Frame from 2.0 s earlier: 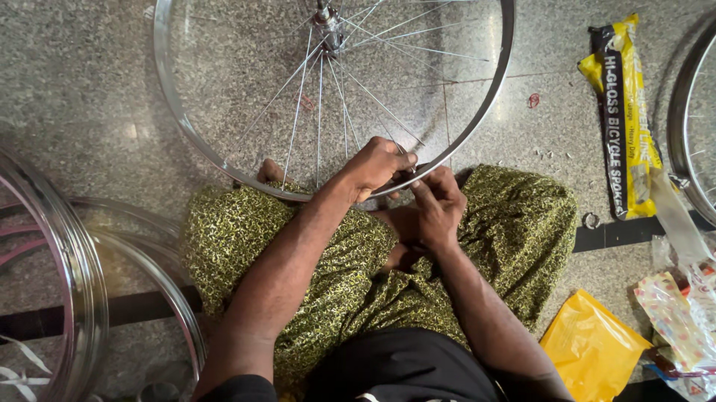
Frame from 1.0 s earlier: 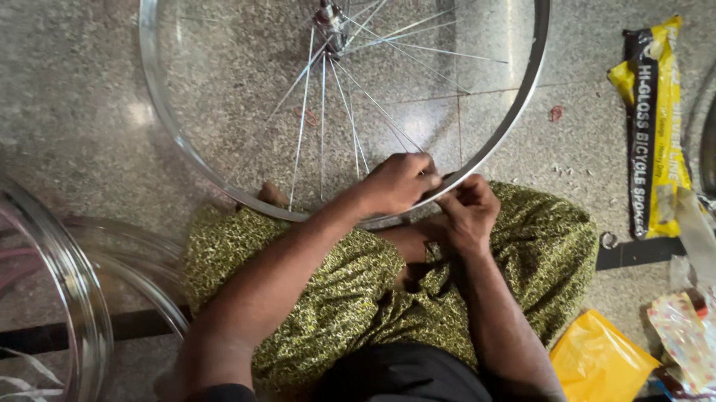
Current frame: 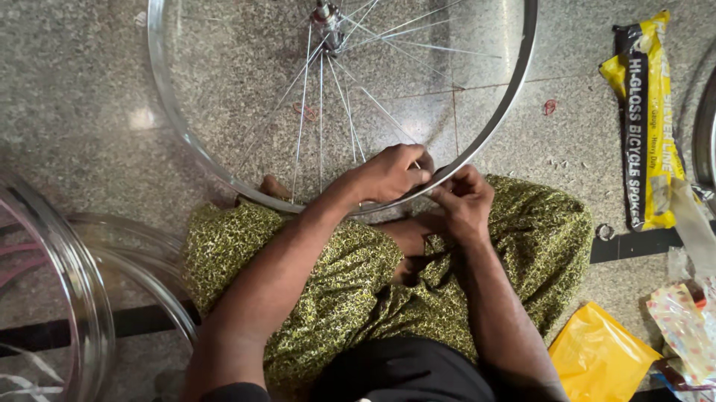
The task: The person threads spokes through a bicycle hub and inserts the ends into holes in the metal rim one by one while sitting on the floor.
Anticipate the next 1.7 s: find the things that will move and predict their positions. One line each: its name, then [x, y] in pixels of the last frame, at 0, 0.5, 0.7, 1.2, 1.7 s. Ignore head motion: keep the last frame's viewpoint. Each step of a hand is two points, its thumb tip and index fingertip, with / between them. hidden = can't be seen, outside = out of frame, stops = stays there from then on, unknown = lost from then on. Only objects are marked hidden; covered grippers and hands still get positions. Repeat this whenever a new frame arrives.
partly spoked bicycle wheel: [331, 31] [331, 32] [330, 30] [334, 31] [348, 39]
left hand: [434, 175]/[426, 177] [437, 178]/[422, 188] [436, 175]/[421, 185] [430, 163]/[420, 172] [408, 170]/[408, 166]
right hand: [431, 187]/[442, 183] [433, 187]/[443, 187] [435, 187]/[444, 187] [445, 181]/[454, 179] [482, 96]/[483, 102]

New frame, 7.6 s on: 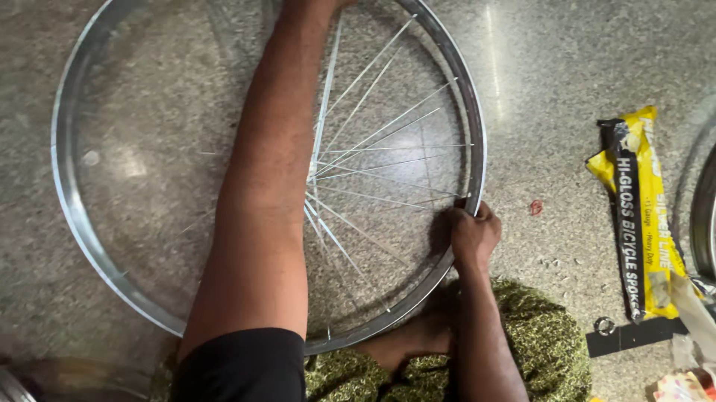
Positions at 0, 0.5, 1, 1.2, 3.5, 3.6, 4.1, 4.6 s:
partly spoked bicycle wheel: [285, 168] [295, 164] [314, 157] [314, 156] [321, 161] [322, 163] [328, 166] [326, 168]
right hand: [456, 211]/[459, 202] [456, 208]/[458, 201] [456, 209]/[458, 200] [455, 209]/[459, 200] [471, 206]/[474, 199] stops

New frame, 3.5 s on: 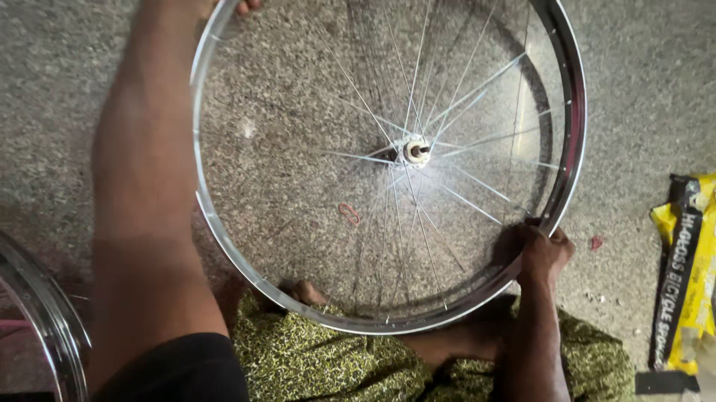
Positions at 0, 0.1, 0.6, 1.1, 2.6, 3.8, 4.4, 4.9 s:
partly spoked bicycle wheel: [408, 150] [409, 152] [409, 157] [408, 158] [398, 155] [385, 141] stops
left hand: outside outside/[271, 3] [268, 18]/[267, 12] [276, 20]/[282, 9] [447, 298]/[434, 298] [416, 172]/[427, 176] [458, 199]/[471, 196] [436, 262]/[432, 260]
right hand: [526, 229]/[530, 222] [527, 229]/[530, 223] [527, 231]/[532, 225] [528, 229]/[532, 223] [551, 285]/[544, 273] [498, 260]/[491, 257] [490, 260]/[485, 252] [479, 260]/[479, 250]

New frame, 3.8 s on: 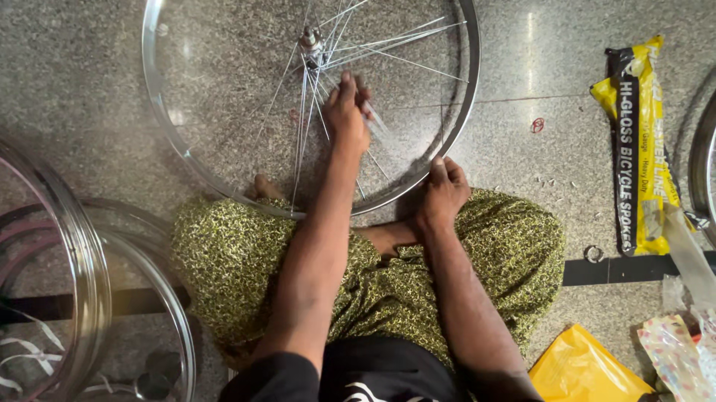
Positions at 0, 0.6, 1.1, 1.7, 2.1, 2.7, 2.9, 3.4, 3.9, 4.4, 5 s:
left hand: [348, 79]/[361, 85] [382, 91]/[395, 88] [382, 168]/[380, 169] [400, 169]/[394, 180] [396, 170]/[391, 182] [399, 173]/[394, 168] [400, 173]/[395, 169] [398, 174]/[394, 170] [400, 172]/[395, 169] [399, 170]/[391, 167] [402, 177]/[393, 180]
right hand: [440, 159]/[436, 159] [434, 162]/[431, 156] [424, 163]/[424, 155] [406, 195]/[409, 189] [401, 193]/[408, 189] [398, 197]/[405, 194] [399, 195]/[406, 194] [400, 196]/[406, 193] [400, 189]/[409, 190] [399, 191]/[404, 191] [402, 192]/[402, 191]

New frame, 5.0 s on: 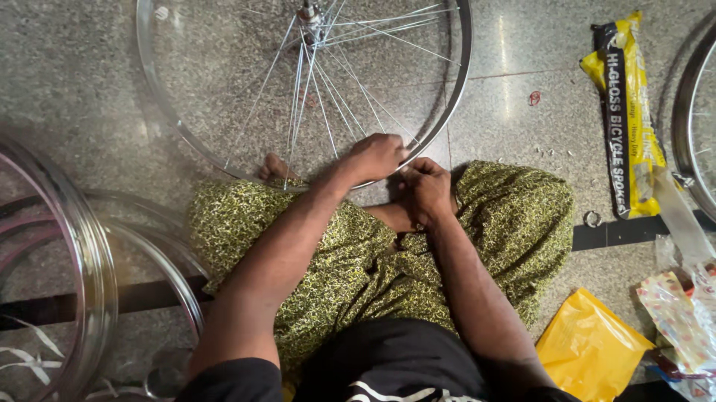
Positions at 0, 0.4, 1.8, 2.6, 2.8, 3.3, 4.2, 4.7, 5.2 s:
partly spoked bicycle wheel: [310, 26] [308, 24] [313, 24] [316, 22] [315, 20] [294, 19] [298, 22] stops
left hand: [404, 151]/[395, 155] [403, 152]/[392, 162] [401, 154]/[396, 163] [399, 157]/[395, 164] [396, 156]/[394, 165] [348, 158]/[338, 152] [398, 142]/[392, 141] [402, 141]/[396, 146] [401, 143]/[394, 148]
right hand: [404, 167]/[404, 166] [406, 167]/[407, 166] [469, 129]/[471, 120] [468, 127]/[471, 118] [455, 130]/[454, 123] [405, 150]/[408, 142] [401, 156]/[413, 155] [406, 157]/[406, 155] [407, 156]/[405, 155]

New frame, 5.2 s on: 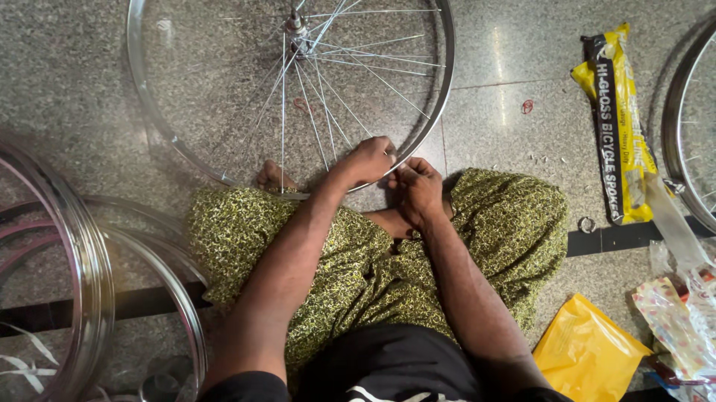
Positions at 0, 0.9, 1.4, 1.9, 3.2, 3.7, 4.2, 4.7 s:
partly spoked bicycle wheel: [298, 33] [299, 33] [297, 32] [297, 33] [299, 23] [358, 2] [465, 24] [383, 33]
left hand: [396, 152]/[389, 157] [398, 151]/[393, 162] [397, 152]/[393, 162] [397, 152]/[390, 163] [390, 167]/[388, 166] [404, 161]/[394, 165] [421, 104]/[418, 51] [403, 114]/[409, 94]
right hand: [402, 165]/[400, 164] [403, 167]/[402, 160] [405, 166]/[402, 159] [409, 166]/[408, 156] [315, 42]/[301, 21] outside/[364, 4] [513, 51]/[505, 56] [421, 17]/[422, 10]

